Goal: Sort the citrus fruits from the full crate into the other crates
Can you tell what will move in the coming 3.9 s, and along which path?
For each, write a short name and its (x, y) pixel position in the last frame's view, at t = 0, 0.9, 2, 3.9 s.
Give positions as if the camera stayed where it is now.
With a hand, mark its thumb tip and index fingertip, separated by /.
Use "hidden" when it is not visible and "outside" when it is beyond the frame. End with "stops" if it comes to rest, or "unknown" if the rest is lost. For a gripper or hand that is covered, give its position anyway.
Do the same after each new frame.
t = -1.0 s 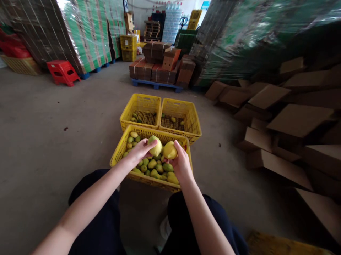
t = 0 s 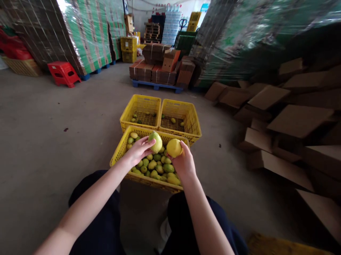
yellow lemon: (174, 148) (173, 147) (178, 145) (161, 152)
left hand: (158, 139)/(156, 139) (159, 143)/(161, 137) (164, 150)/(161, 135) (164, 143)/(163, 143)
right hand: (180, 140)/(176, 143) (181, 142)/(173, 138) (175, 152)/(185, 141) (166, 144)/(160, 142)

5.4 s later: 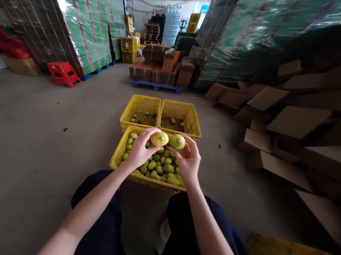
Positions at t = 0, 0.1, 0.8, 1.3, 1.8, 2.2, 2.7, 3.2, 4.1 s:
light green lemon: (177, 142) (175, 143) (175, 153) (175, 154) (173, 153) (175, 149) (180, 146) (170, 153) (175, 157)
yellow lemon: (159, 140) (159, 140) (160, 147) (161, 149) (159, 148) (162, 145) (164, 141) (156, 144) (151, 146)
left hand: (164, 151)/(160, 132) (163, 149)/(160, 133) (160, 137)/(163, 143) (161, 136)/(161, 149) (158, 137)/(157, 150) (161, 137)/(161, 141) (165, 148)/(164, 131) (162, 139)/(158, 140) (147, 137)/(155, 139)
right hand: (171, 148)/(180, 136) (170, 149)/(178, 137) (181, 148)/(177, 147) (180, 146)/(175, 152) (176, 143)/(169, 151) (180, 144)/(177, 146) (178, 150)/(184, 138) (173, 147)/(170, 148) (179, 145)/(175, 151)

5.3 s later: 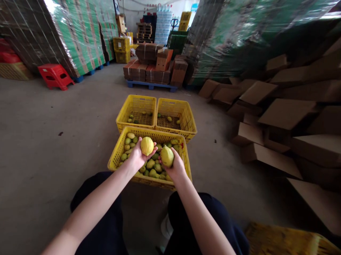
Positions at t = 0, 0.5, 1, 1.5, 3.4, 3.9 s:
light green lemon: (167, 157) (167, 156) (165, 157) (166, 154) (150, 166) (146, 116)
yellow lemon: (147, 146) (148, 146) (147, 150) (148, 147) (130, 137) (114, 130)
left hand: (142, 137)/(150, 139) (144, 140)/(151, 141) (144, 139)/(149, 142) (145, 140)/(151, 137) (134, 131)/(137, 125) (122, 128)/(125, 121)
right hand: (169, 148)/(165, 148) (169, 148)/(165, 149) (167, 150)/(164, 149) (167, 144)/(161, 145) (153, 156)/(152, 155) (151, 121)/(148, 120)

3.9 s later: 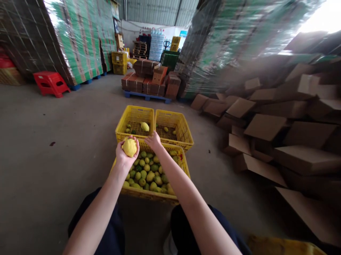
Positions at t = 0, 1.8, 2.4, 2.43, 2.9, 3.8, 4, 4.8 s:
light green lemon: (145, 127) (137, 126) stops
yellow lemon: (129, 147) (161, 126) stops
large yellow-green lemon: hidden hidden hidden hidden (182, 151) (191, 157) (192, 153) (174, 151)
left hand: (128, 141)/(131, 134) (157, 163)/(157, 162) (161, 161)/(160, 158) (161, 162)/(161, 159) (168, 135)/(170, 130) (150, 169)/(145, 165) (158, 145)/(159, 147) (159, 145)/(158, 142)
right hand: (152, 133)/(149, 132) (207, 158)/(209, 157) (203, 155)/(206, 154) (204, 155)/(206, 154) (190, 149)/(179, 150) (194, 148)/(190, 150) (194, 146)/(191, 147) (173, 153)/(176, 142)

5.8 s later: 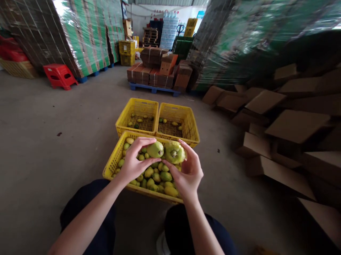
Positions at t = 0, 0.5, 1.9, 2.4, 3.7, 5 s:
large yellow-green lemon: (174, 152) (173, 152) (168, 154) (174, 151) hidden (167, 157)
left hand: (159, 159)/(155, 142) (158, 158)/(155, 142) (157, 147)/(157, 150) (156, 146)/(155, 141) (157, 149)/(157, 145) (158, 149)/(158, 153)
right hand: (165, 160)/(180, 143) (164, 160)/(179, 143) (172, 146)/(164, 150) (177, 151)/(174, 145) unknown

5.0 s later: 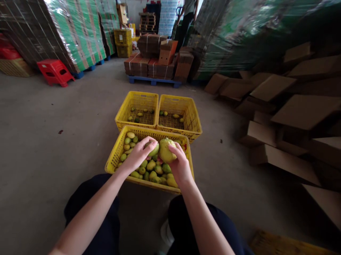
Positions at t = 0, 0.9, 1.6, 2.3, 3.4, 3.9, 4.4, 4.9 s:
large yellow-green lemon: (167, 150) (167, 151) (168, 153) (168, 153) (172, 169) (172, 176) (172, 177) (164, 151)
small green lemon: (153, 148) (152, 146) (143, 144) (140, 146) (144, 159) (143, 166) (143, 167) (143, 147)
left hand: (157, 142)/(158, 146) (154, 136)/(155, 145) (142, 132)/(147, 138) (139, 133)/(143, 139) (144, 137)/(149, 157) (148, 144)/(143, 161) (151, 148)/(148, 165) (140, 140)/(144, 138)
right hand: (168, 144)/(168, 144) (171, 141)/(168, 142) (171, 140)/(166, 145) (171, 140)/(164, 142) (176, 148)/(167, 158) (174, 162)/(166, 171) (173, 161)/(165, 172) (170, 146)/(166, 143)

